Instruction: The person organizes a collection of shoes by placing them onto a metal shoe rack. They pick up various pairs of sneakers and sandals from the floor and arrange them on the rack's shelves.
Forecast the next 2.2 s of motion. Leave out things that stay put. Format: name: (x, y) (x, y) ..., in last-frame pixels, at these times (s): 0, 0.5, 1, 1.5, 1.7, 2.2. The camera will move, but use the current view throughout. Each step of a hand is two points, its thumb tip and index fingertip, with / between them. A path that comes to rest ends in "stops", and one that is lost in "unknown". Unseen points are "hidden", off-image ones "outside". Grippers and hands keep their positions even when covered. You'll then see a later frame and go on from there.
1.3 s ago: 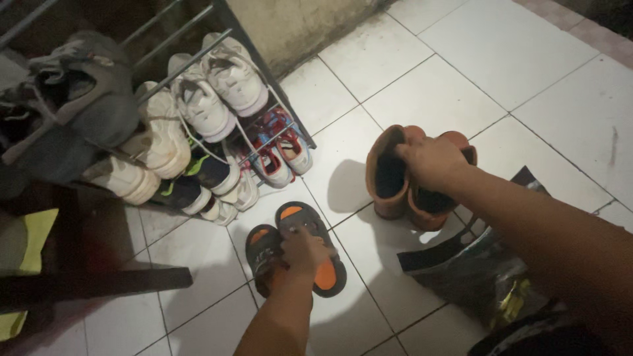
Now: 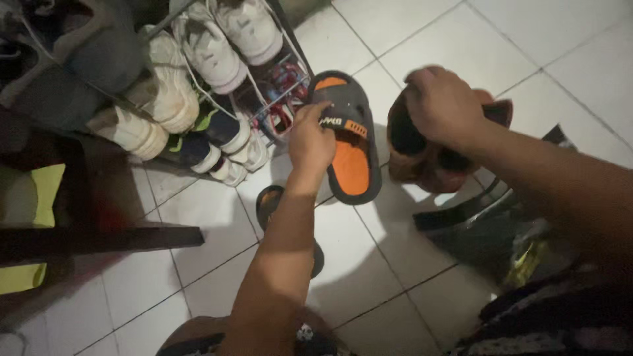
black and orange slide sandal: (345, 136) (350, 170) (359, 184) (401, 189) stops
left hand: (322, 134)/(327, 109) (335, 158)/(339, 136) (346, 173)/(348, 157) (456, 89)/(440, 61) (519, 100)/(506, 65) (621, 217)/(621, 164)
right hand: (410, 102)/(407, 89) (374, 134)/(374, 110) (385, 143)/(382, 119) (457, 95)/(472, 76) (519, 104)/(550, 69) outside

